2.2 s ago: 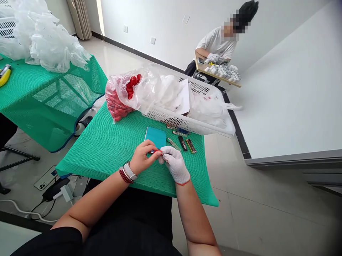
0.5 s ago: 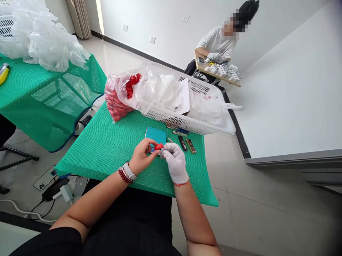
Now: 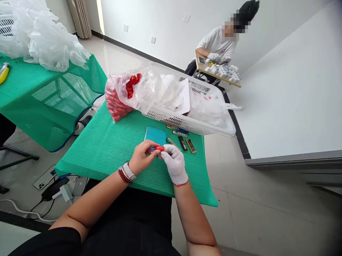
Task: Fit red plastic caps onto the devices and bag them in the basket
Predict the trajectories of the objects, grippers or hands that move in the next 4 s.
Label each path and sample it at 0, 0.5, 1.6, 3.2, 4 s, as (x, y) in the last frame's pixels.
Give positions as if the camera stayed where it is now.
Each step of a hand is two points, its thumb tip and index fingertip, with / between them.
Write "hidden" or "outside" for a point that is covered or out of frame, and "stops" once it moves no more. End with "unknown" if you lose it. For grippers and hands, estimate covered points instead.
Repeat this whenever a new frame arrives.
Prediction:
red plastic elbow cap: (160, 149) (160, 149) (160, 150) (158, 129) (189, 124)
thin white plastic bag: hidden hidden hidden (199, 79) (213, 130)
left hand: (161, 150)/(160, 148) (161, 151)/(161, 148) (160, 152)/(163, 150) (153, 129)/(160, 126) (181, 121)/(197, 117)
right hand: (161, 152)/(160, 151) (160, 152)/(160, 150) (162, 150)/(162, 156) (224, 63)/(210, 67) (227, 127)/(215, 126)

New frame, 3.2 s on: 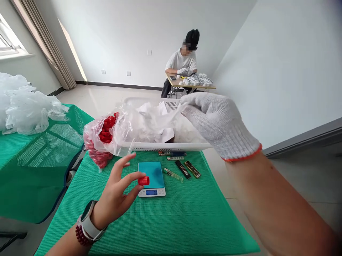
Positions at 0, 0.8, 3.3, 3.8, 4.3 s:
red plastic elbow cap: (144, 181) (166, 191) hidden hidden hidden
thin white plastic bag: (166, 121) hidden hidden hidden (181, 117)
left hand: (139, 181)/(145, 175) (157, 188)/(172, 181) (129, 170)/(132, 165) (129, 164)/(129, 164) (130, 167)/(131, 168)
right hand: (182, 104)/(172, 107) (212, 188)/(199, 183) unknown

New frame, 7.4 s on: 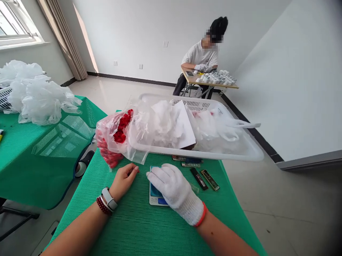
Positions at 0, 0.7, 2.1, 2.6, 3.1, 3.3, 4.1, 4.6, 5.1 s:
black and gold lighter: (210, 180) (210, 180) (210, 180) (210, 180) (210, 180) (210, 180) (208, 175) (218, 180) (200, 184)
left hand: (139, 167)/(138, 174) (139, 165)/(138, 171) (138, 167)/(137, 172) (139, 167)/(138, 171) (155, 181)/(156, 182) (166, 185)/(166, 184) (165, 182)/(167, 176) (164, 186)/(168, 186) (162, 184)/(168, 186)
right hand: (153, 181)/(150, 174) (167, 179)/(161, 174) (199, 167)/(193, 164) (199, 167)/(192, 164) (187, 182)/(185, 178) (190, 186)/(188, 181) (207, 179)/(211, 180) (212, 182)/(216, 175) (192, 184)/(192, 180)

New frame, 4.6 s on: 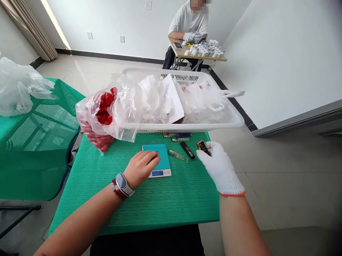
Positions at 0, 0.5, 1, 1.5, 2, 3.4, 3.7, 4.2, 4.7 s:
red plastic elbow cap: hidden hidden hidden (160, 145) (151, 142) (155, 146) (157, 148) stops
black and gold lighter: (204, 149) (188, 153) (177, 152) (176, 146) (170, 146) (169, 148) stops
left hand: (155, 160)/(160, 160) (154, 159)/(159, 160) (160, 156)/(165, 157) (159, 146)/(163, 144) (154, 144)/(148, 140) (158, 151)/(153, 144) (159, 152)/(156, 146) stops
right hand: (199, 150)/(203, 144) (181, 154)/(181, 151) (180, 147)/(169, 150) (180, 138)/(170, 143) (172, 144)/(164, 146) (171, 147)/(165, 148) stops

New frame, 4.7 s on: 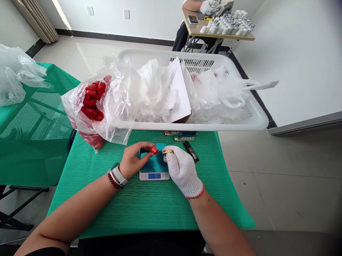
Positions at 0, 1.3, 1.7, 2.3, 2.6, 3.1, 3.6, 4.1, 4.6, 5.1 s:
red plastic elbow cap: (153, 150) (153, 150) (154, 151) (152, 148) (153, 149) (154, 149) (153, 149) (147, 147) (150, 147) (151, 148)
left hand: (153, 153)/(153, 148) (156, 155)/(152, 148) (156, 155)/(154, 148) (154, 152)/(151, 145) (154, 152)/(152, 146) (155, 152)/(154, 145) (154, 153)/(152, 145) (152, 150)/(145, 147) (153, 151)/(150, 147) (153, 151)/(150, 148)
right hand: (169, 152)/(163, 150) (167, 154)/(162, 152) (167, 153)/(162, 151) (168, 153)/(163, 150) (168, 153)/(163, 151) (170, 152)/(164, 150) (168, 152)/(162, 152) (168, 153)/(162, 152) (167, 155)/(161, 154) (167, 154)/(160, 157)

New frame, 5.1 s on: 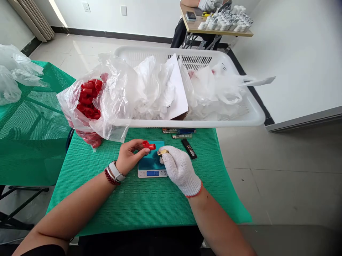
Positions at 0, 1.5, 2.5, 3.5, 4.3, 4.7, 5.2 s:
red plastic elbow cap: (149, 146) (149, 148) (148, 145) (147, 146) (151, 153) stops
black and gold lighter: (163, 152) (166, 148) (174, 141) (199, 151) stops
left hand: (151, 149)/(148, 145) (151, 150)/(147, 147) (150, 148)/(146, 146) (150, 149)/(146, 146) (152, 156)/(153, 149) (152, 159)/(154, 151) (153, 158)/(148, 156)
right hand: (165, 152)/(158, 154) (168, 147)/(162, 151) (175, 141)/(170, 140) (220, 138)/(211, 143) (160, 162)/(154, 159) (162, 161)/(155, 158) (158, 162)/(150, 159)

